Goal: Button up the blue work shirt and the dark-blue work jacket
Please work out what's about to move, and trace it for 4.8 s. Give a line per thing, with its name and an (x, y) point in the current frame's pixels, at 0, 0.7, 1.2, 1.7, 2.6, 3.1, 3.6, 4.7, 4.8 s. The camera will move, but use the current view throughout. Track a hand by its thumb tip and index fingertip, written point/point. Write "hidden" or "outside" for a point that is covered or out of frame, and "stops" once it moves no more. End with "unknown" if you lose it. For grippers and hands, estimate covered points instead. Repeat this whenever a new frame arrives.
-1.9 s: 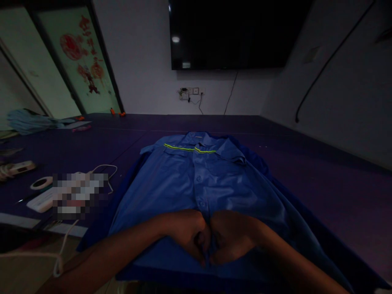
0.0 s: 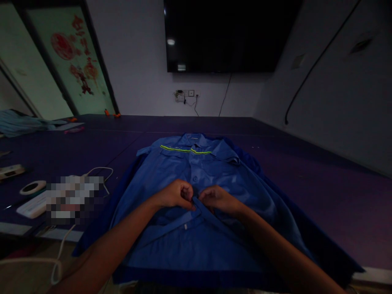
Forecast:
left hand: (196, 213)/(190, 202) (197, 221)/(195, 205) (198, 220)/(195, 210) (196, 214)/(192, 211) (194, 213)/(193, 211) (193, 213)/(194, 211) (192, 214)/(190, 210) (196, 218)/(189, 217) (196, 217)/(189, 216)
right hand: (198, 202)/(199, 206) (197, 211)/(199, 211) (196, 209)/(198, 210) (200, 213)/(200, 210) stops

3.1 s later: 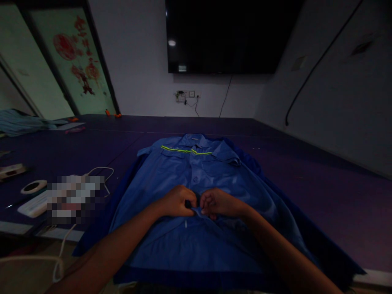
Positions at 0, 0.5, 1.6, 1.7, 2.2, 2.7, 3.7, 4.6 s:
light-blue short-sleeved work shirt: (197, 192) (196, 192) (197, 191) (197, 192) (197, 191) (196, 192) (196, 192) (191, 178)
left hand: (193, 213)/(194, 212) (193, 215)/(191, 211) (197, 218)/(189, 218) (197, 217)/(189, 216) (198, 217)/(192, 213) (199, 217)/(192, 216) (182, 169)/(181, 175) (170, 139)/(168, 138)
right hand: (201, 215)/(202, 210) (201, 216)/(201, 211) (200, 216)/(201, 209) (200, 215)/(201, 209) (198, 207)/(202, 210) (198, 207)/(207, 212) (206, 185)/(204, 184) (220, 146)/(220, 144)

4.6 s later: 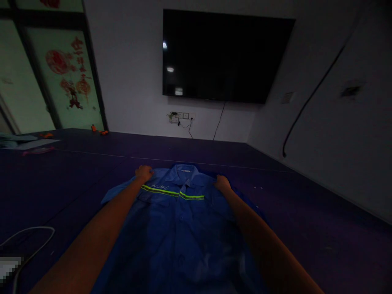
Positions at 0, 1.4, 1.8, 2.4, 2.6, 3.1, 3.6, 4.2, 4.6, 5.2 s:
light-blue short-sleeved work shirt: (178, 233) hidden outside (340, 260) stops
dark-blue work jacket with reflective stripes: (248, 203) (248, 203) (248, 203) (248, 203) (248, 203) (248, 203) (248, 203) (189, 255) (191, 257) (194, 257)

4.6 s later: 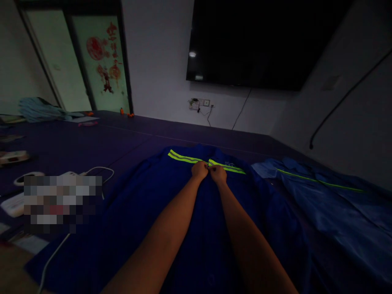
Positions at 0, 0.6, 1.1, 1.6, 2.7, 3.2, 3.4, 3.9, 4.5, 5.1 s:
left hand: (206, 168)/(208, 168) (205, 168)/(208, 167) (205, 167)/(208, 166) (206, 169)/(210, 165) (206, 169)/(209, 164) (210, 168)/(210, 166) (209, 168)/(211, 166) (207, 168)/(208, 168) (206, 166)/(206, 166) (212, 170)/(206, 176)
right hand: (210, 169)/(208, 169) (211, 168)/(209, 169) (212, 169)/(209, 169) (212, 169)/(209, 169) (213, 169)/(208, 167) (214, 171)/(209, 165) (214, 170)/(210, 160) (213, 169)/(210, 167) (214, 169)/(210, 167) (215, 172)/(213, 162)

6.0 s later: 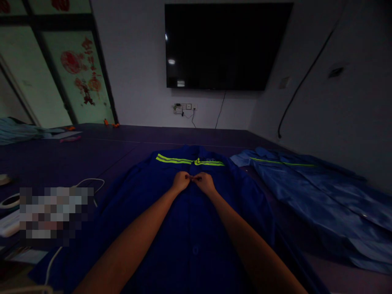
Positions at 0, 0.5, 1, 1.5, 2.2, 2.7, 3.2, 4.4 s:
left hand: (191, 177)/(191, 181) (190, 180)/(191, 183) (190, 179)/(191, 182) (193, 183)/(193, 182) (191, 181)/(193, 181) (197, 183)/(192, 186) (199, 195)/(189, 199) (190, 206)/(193, 207)
right hand: (193, 180)/(192, 180) (194, 181)/(193, 182) (194, 181)/(194, 182) (198, 174)/(193, 178) (196, 180)/(194, 180) (202, 173)/(197, 172) (198, 186)/(195, 187) (196, 206)/(196, 208)

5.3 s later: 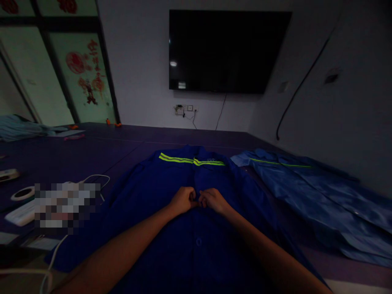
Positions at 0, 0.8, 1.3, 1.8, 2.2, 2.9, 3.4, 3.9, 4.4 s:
left hand: (200, 207)/(195, 202) (195, 202)/(197, 202) (195, 204)/(197, 198) (198, 202)/(199, 200) (208, 243)/(196, 237) (204, 236)/(193, 238) (200, 238)/(195, 240) (196, 238)/(190, 235) (199, 245)/(199, 248)
right hand: (200, 191)/(199, 204) (204, 201)/(199, 200) (203, 203)/(201, 203) (206, 201)/(203, 201) (207, 192)/(202, 189) (199, 243)/(206, 240) (197, 241)/(201, 238) (200, 243)/(205, 238) (203, 238)/(203, 246)

